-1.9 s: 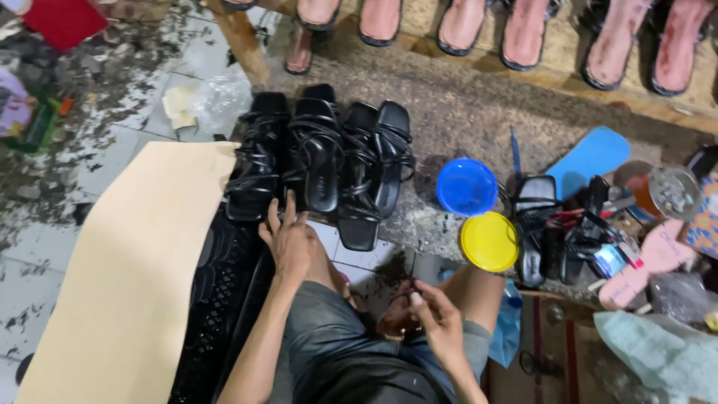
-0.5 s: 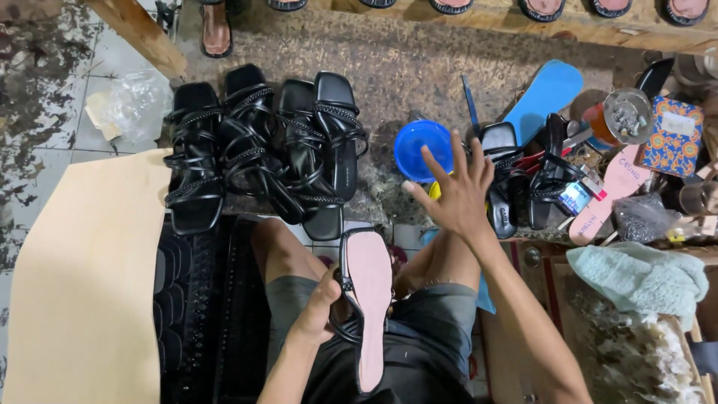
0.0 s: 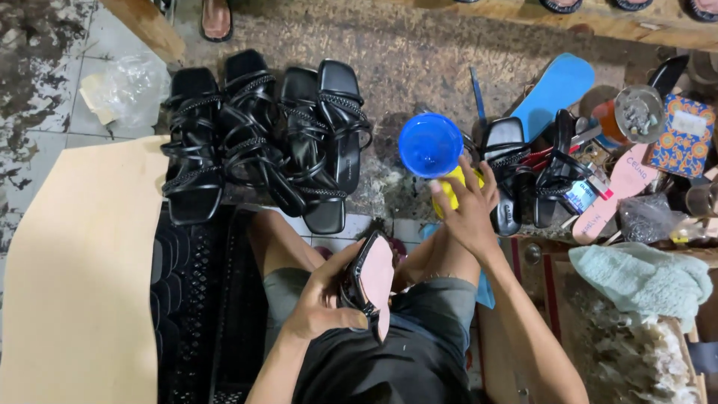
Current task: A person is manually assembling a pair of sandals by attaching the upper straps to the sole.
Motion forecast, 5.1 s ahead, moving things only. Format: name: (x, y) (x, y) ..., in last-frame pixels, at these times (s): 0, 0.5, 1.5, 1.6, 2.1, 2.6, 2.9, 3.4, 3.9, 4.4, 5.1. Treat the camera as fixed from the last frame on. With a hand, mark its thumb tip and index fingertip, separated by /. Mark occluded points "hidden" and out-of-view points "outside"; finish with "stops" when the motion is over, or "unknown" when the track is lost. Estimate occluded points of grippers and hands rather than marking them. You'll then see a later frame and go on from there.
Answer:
black strappy sandal with pink underside: (370, 285) (399, 322) (421, 339) (421, 340) (428, 335) (431, 338) (433, 343) (428, 351) (391, 354) (376, 340) (397, 369)
left hand: (365, 317)/(363, 245) (386, 366)/(396, 300) (403, 387)/(414, 312) (405, 392)/(415, 312) (409, 385)/(419, 307) (408, 380)/(423, 307) (405, 393)/(428, 307) (404, 395)/(428, 308) (383, 359)/(406, 280) (356, 317)/(384, 257) (382, 364)/(412, 289)
right hand: (435, 189)/(434, 183) (426, 366)/(416, 289) (431, 397)/(415, 325) outside/(415, 352) outside/(412, 359) outside/(435, 348) (435, 403)/(425, 340) (428, 382)/(440, 353) (407, 322)/(428, 300) (434, 179)/(444, 167) outside/(400, 326)

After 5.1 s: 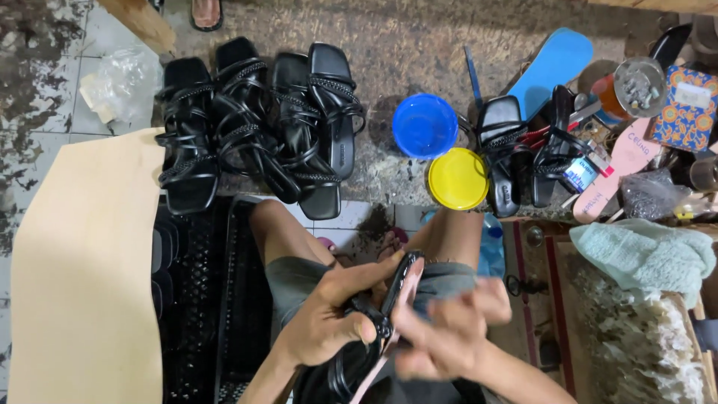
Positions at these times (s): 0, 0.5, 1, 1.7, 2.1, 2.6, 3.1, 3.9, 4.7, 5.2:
black strappy sandal with pink underside: (383, 331) (387, 335) (389, 335) (391, 329) (389, 324) (375, 320) (354, 283) (384, 301) (395, 311) (393, 308)
left hand: (369, 327)/(401, 258) (383, 340)/(409, 262) (385, 336)/(409, 257) (388, 324)/(411, 251) (384, 313)/(410, 245) (363, 274)/(400, 244) (316, 318)/(363, 238) (347, 311)/(378, 287) (359, 339)/(396, 302) (357, 338)/(393, 301)
right hand: (401, 373)/(392, 298) (428, 363)/(407, 311) (428, 379)/(420, 318) (424, 362)/(414, 316) (422, 368)/(406, 312) (415, 282)/(460, 200) (394, 243)/(453, 161) (435, 327)/(423, 268) (439, 359)/(417, 306) (431, 364)/(419, 310)

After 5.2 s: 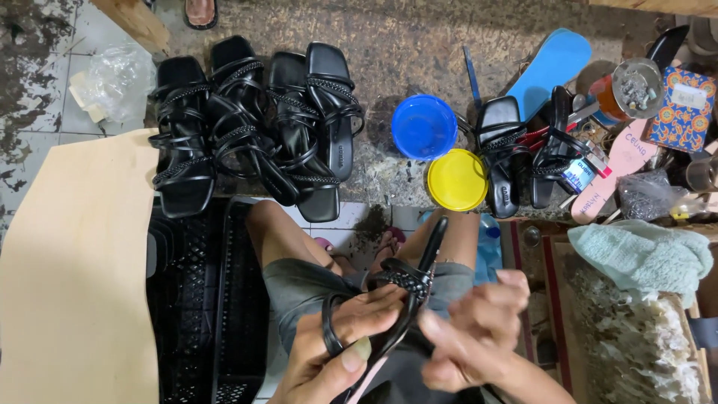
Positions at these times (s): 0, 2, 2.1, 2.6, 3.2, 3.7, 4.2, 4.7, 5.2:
black strappy sandal with pink underside: (398, 318) (399, 315) (396, 314) (397, 312) (361, 288) (377, 291) (395, 304) (390, 299) (392, 291)
left hand: (362, 350)/(397, 309) (366, 334)/(399, 296) (367, 334)/(400, 297) (369, 326)/(400, 290) (336, 267)/(363, 239) (346, 278)/(377, 253) (365, 304)/(397, 275) (358, 301)/(394, 272) (364, 298)/(396, 264)
right hand: (437, 374)/(424, 318) (431, 336)/(430, 280) (425, 332)/(416, 280) (411, 341)/(417, 280) (407, 155)/(419, 137) (440, 308)/(419, 256) (426, 312)/(424, 253) (405, 332)/(402, 285) (423, 328)/(420, 282)

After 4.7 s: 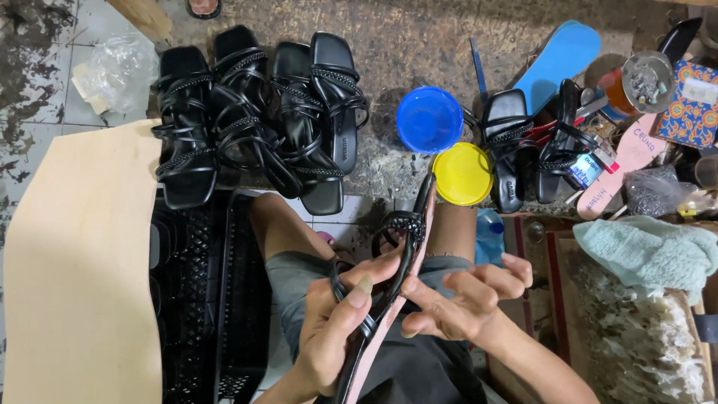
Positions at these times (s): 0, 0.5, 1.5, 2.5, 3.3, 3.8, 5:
black strappy sandal with pink underside: (395, 290) (398, 281) (401, 281) (367, 251) (387, 258) (395, 254) (368, 243)
left hand: (363, 292)/(399, 263) (369, 288)/(401, 255) (372, 295)/(403, 256) (319, 254)/(343, 201) (356, 273)/(367, 208) (361, 277)/(374, 211) (332, 248)/(351, 195)
right hand: (410, 324)/(406, 276) (427, 320)/(424, 274) (407, 362)/(394, 319) (429, 154)/(435, 156) (407, 386)/(380, 330) (397, 398)/(382, 344) (431, 151)/(440, 145)

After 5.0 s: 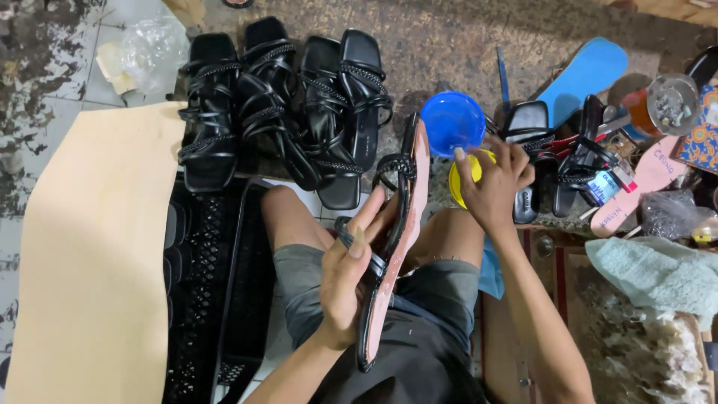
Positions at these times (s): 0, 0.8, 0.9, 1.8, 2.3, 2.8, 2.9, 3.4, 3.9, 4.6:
black strappy sandal with pink underside: (397, 239) (436, 249) (441, 250) (397, 216) (398, 202) (430, 208) (431, 217) (440, 224) (441, 228) (441, 234)
left hand: (363, 241)/(382, 191) (407, 271)/(411, 200) (412, 273)/(416, 200) (364, 219)/(385, 191) (360, 214)/(358, 165) (386, 228)/(385, 170) (390, 231)/(389, 172) (397, 231)/(401, 177) (403, 219)/(410, 176) (400, 215)/(416, 181)
right hand: (456, 156)/(464, 151) (442, 384)/(419, 330) (449, 382)/(430, 330) (447, 169)/(462, 143) (470, 190)/(445, 184) (415, 361)/(400, 303) (419, 366)/(403, 312) (421, 376)/(409, 323) (420, 382)/(405, 319) (422, 342)/(412, 281)

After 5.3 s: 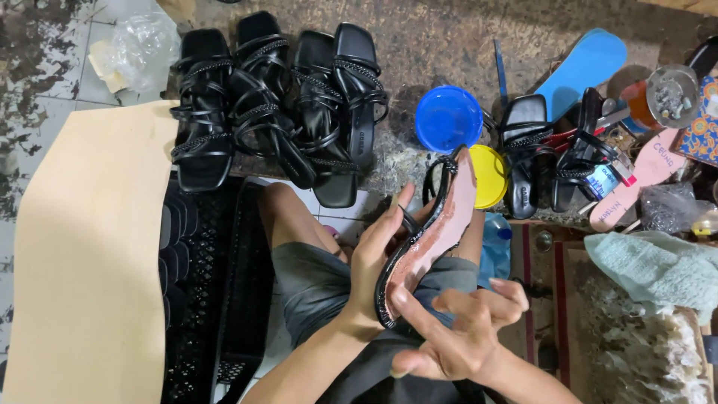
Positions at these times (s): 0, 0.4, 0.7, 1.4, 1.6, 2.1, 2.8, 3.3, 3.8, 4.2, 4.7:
black strappy sandal with pink underside: (431, 236) (427, 234) (420, 233) (367, 223) (373, 224) (409, 253) (432, 281) (435, 284) (429, 293) (435, 292) (429, 297)
left hand: (396, 207)/(413, 182) (390, 205)/(413, 184) (385, 202)/(411, 183) (368, 239)/(353, 215) (371, 234)/(358, 225) (406, 267)/(383, 210) (435, 316)/(421, 248) (445, 328)/(427, 248) (434, 310)/(423, 251) (444, 320)/(432, 245) (437, 314)/(444, 245)
right hand: (391, 366)/(391, 295) (379, 358)/(381, 300) (386, 357)/(388, 301) (449, 217)/(484, 164) (436, 150)/(451, 123) (497, 201)/(456, 180) (441, 351)/(424, 277) (444, 363)/(424, 286) (467, 330)/(457, 250) (456, 343)/(446, 263) (434, 376)/(445, 273)

